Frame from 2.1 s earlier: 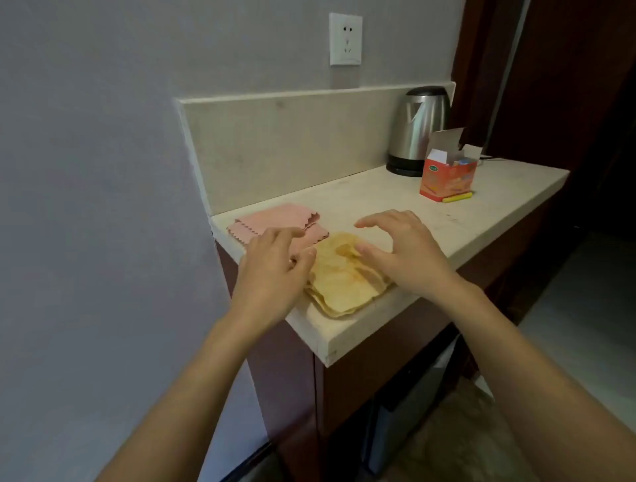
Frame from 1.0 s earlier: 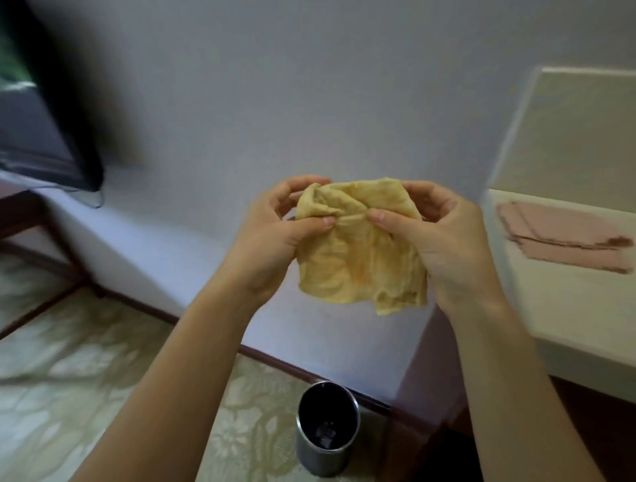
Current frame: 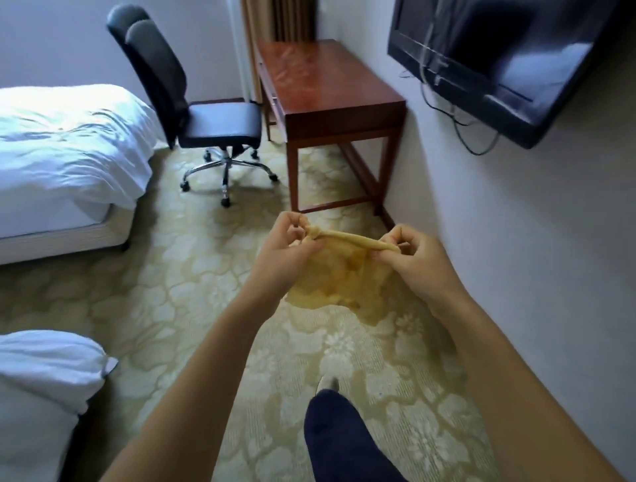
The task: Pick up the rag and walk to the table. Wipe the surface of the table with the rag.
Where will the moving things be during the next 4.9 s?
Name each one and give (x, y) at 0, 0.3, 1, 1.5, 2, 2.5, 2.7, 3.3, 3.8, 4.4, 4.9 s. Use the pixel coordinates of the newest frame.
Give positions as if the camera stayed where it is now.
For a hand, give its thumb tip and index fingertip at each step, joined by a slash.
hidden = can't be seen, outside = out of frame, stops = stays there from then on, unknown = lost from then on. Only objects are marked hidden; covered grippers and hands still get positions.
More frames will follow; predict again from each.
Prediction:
yellow rag: (341, 272) (296, 161) (275, 75) (298, 64) (309, 62) (309, 74) (307, 75) (309, 83) (324, 74) (316, 98) (316, 100)
left hand: (316, 221)/(310, 216) (269, 138)/(267, 137) (252, 54)/(256, 56) (281, 39)/(281, 41) (299, 31)/(299, 32) (300, 73)/(300, 75) (297, 69)/(297, 71) (296, 71)/(296, 75) (293, 85)/(292, 84) (280, 93)/(283, 91) (283, 99)/(278, 95)
right hand: (364, 241)/(380, 248) (302, 134)/(305, 129) (279, 58)/(287, 57) (306, 54)/(311, 58) (315, 67)/(316, 69) (309, 69)/(305, 66) (310, 65)/(301, 69) (319, 78)/(310, 74) (323, 72)/(320, 74) (325, 96)/(311, 97) (305, 101)/(309, 96)

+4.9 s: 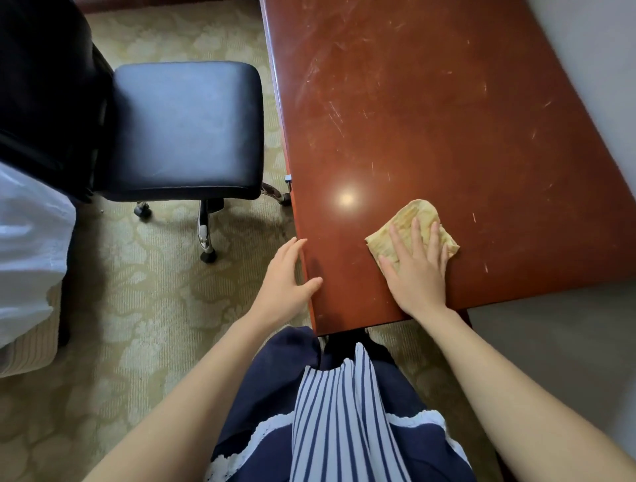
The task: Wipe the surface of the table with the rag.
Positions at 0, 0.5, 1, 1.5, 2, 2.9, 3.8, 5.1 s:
yellow rag: (411, 237) (308, 244) (397, 278) (519, 243) (408, 227) (623, 242) (526, 257) (390, 220)
left hand: (319, 277)/(305, 237) (258, 283)/(249, 241) (333, 303)/(312, 264) (379, 311)/(339, 274) (366, 305)/(338, 273) (450, 269)/(421, 212) (442, 284)/(423, 218) (349, 272)/(319, 204)
right hand: (381, 256)/(393, 223) (292, 281)/(284, 254) (403, 311)/(382, 287) (498, 253)/(493, 226) (385, 263)/(380, 229) (590, 245)/(599, 223) (503, 282)/(504, 253) (370, 255)/(360, 226)

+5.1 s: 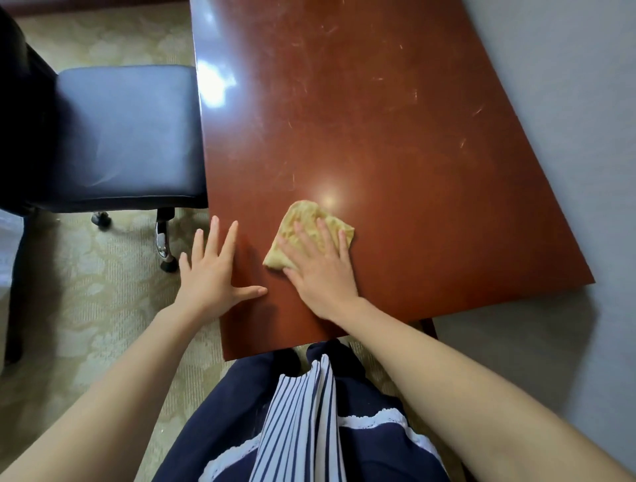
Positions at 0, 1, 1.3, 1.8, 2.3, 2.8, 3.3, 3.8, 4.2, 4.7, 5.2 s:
yellow rag: (307, 235) (226, 196) (252, 297) (288, 191) (230, 155) (318, 193) (339, 88) (276, 117) (344, 165) (475, 160) (488, 103)
left hand: (263, 290)/(230, 219) (161, 309)/(135, 242) (189, 263)/(163, 211) (241, 249)/(204, 183) (243, 250)/(206, 184) (281, 220)/(241, 153) (296, 207)/(250, 146) (295, 204)/(248, 144) (303, 199)/(257, 141) (366, 197)/(336, 136) (377, 189)/(341, 119)
right hand: (284, 272)/(276, 241) (214, 236)/(205, 209) (262, 329)/(237, 312) (294, 213)/(272, 197) (222, 188)/(205, 169) (329, 215)/(310, 200) (323, 110)/(318, 92) (269, 145)/(260, 127) (329, 191)/(327, 167) (449, 173)/(458, 152) (457, 109)/(467, 93)

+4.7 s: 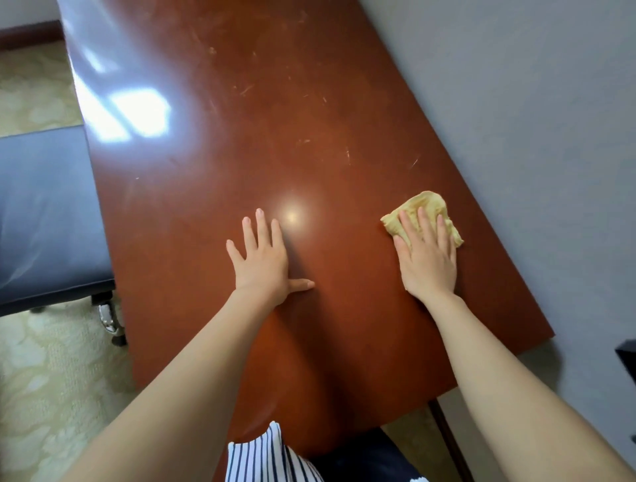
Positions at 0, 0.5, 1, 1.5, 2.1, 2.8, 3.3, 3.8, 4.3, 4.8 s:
yellow rag: (421, 220) (425, 150) (363, 201) (429, 141) (307, 135) (369, 127) (213, 166) (268, 279) (224, 189) (128, 174)
left hand: (314, 280)/(269, 216) (326, 267)/(272, 193) (325, 268)/(273, 193) (326, 267)/(272, 191) (324, 267)/(271, 191) (293, 247)/(268, 190) (196, 284)/(111, 246) (190, 286)/(106, 267) (191, 296)/(111, 267) (202, 300)/(109, 265)
right hand: (398, 237)/(403, 211) (395, 160)/(402, 140) (344, 229)/(342, 201) (403, 150)/(407, 130) (290, 163)/(283, 141) (346, 140)/(348, 120) (197, 202)/(186, 179) (275, 310)/(251, 295) (228, 211)/(203, 196) (120, 207)/(105, 186)

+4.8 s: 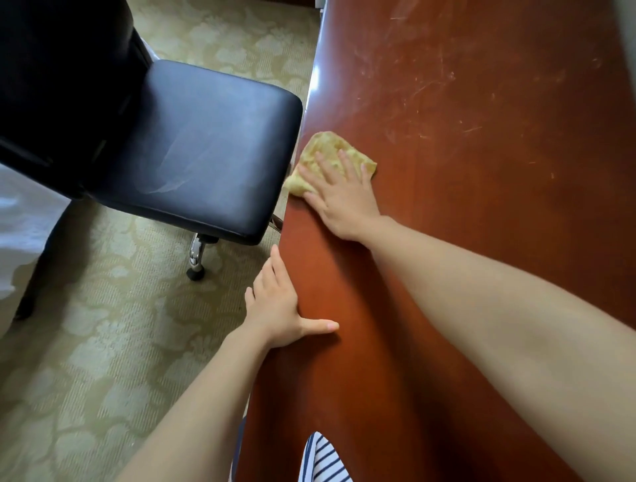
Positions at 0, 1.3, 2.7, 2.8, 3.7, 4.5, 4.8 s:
yellow rag: (328, 165) (336, 190) (470, 145) (448, 124) (327, 191) (553, 171) (483, 160)
left hand: (340, 325)/(271, 242) (222, 325)/(229, 266) (308, 158)/(329, 85) (303, 154)/(324, 86) (355, 131)/(385, 91) (397, 161)/(449, 101) (395, 161)/(449, 101)
right hand: (307, 192)/(301, 166) (308, 207)/(315, 184) (432, 141)/(452, 127) (416, 124)/(432, 110) (315, 212)/(318, 188) (517, 163)/(540, 157) (450, 162)/(462, 148)

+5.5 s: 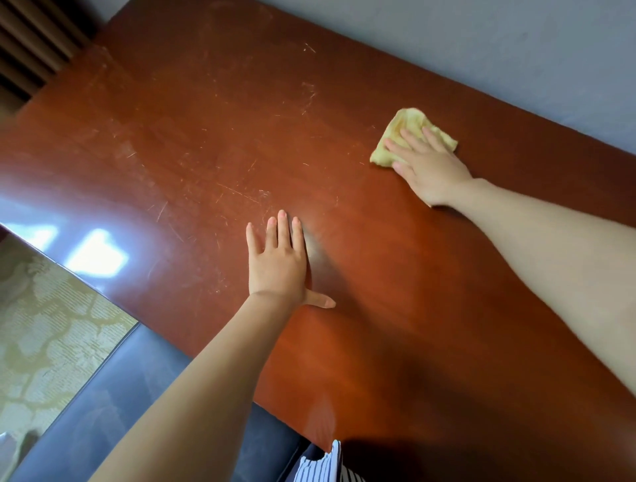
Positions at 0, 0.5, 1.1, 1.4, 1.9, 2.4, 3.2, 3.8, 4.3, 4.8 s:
yellow rag: (411, 138) (339, 193) (448, 231) (501, 148) (445, 110) (426, 219) (421, 126) (473, 203) (481, 105) (394, 139)
left hand: (336, 300)/(293, 212) (334, 298)/(291, 211) (373, 241)/(350, 162) (383, 230)/(367, 140) (382, 232)/(366, 141) (383, 231)/(367, 140) (381, 231)/(366, 141) (384, 231)/(367, 140) (384, 231)/(368, 140) (384, 231)/(356, 151)
right hand: (392, 158)/(384, 137) (322, 221)/(310, 198) (448, 266)/(426, 242) (484, 166)/(477, 139) (417, 129)/(414, 104) (431, 247)/(410, 226) (397, 153)/(390, 127) (483, 232)/(458, 207) (449, 118)/(449, 97) (368, 166)/(361, 140)

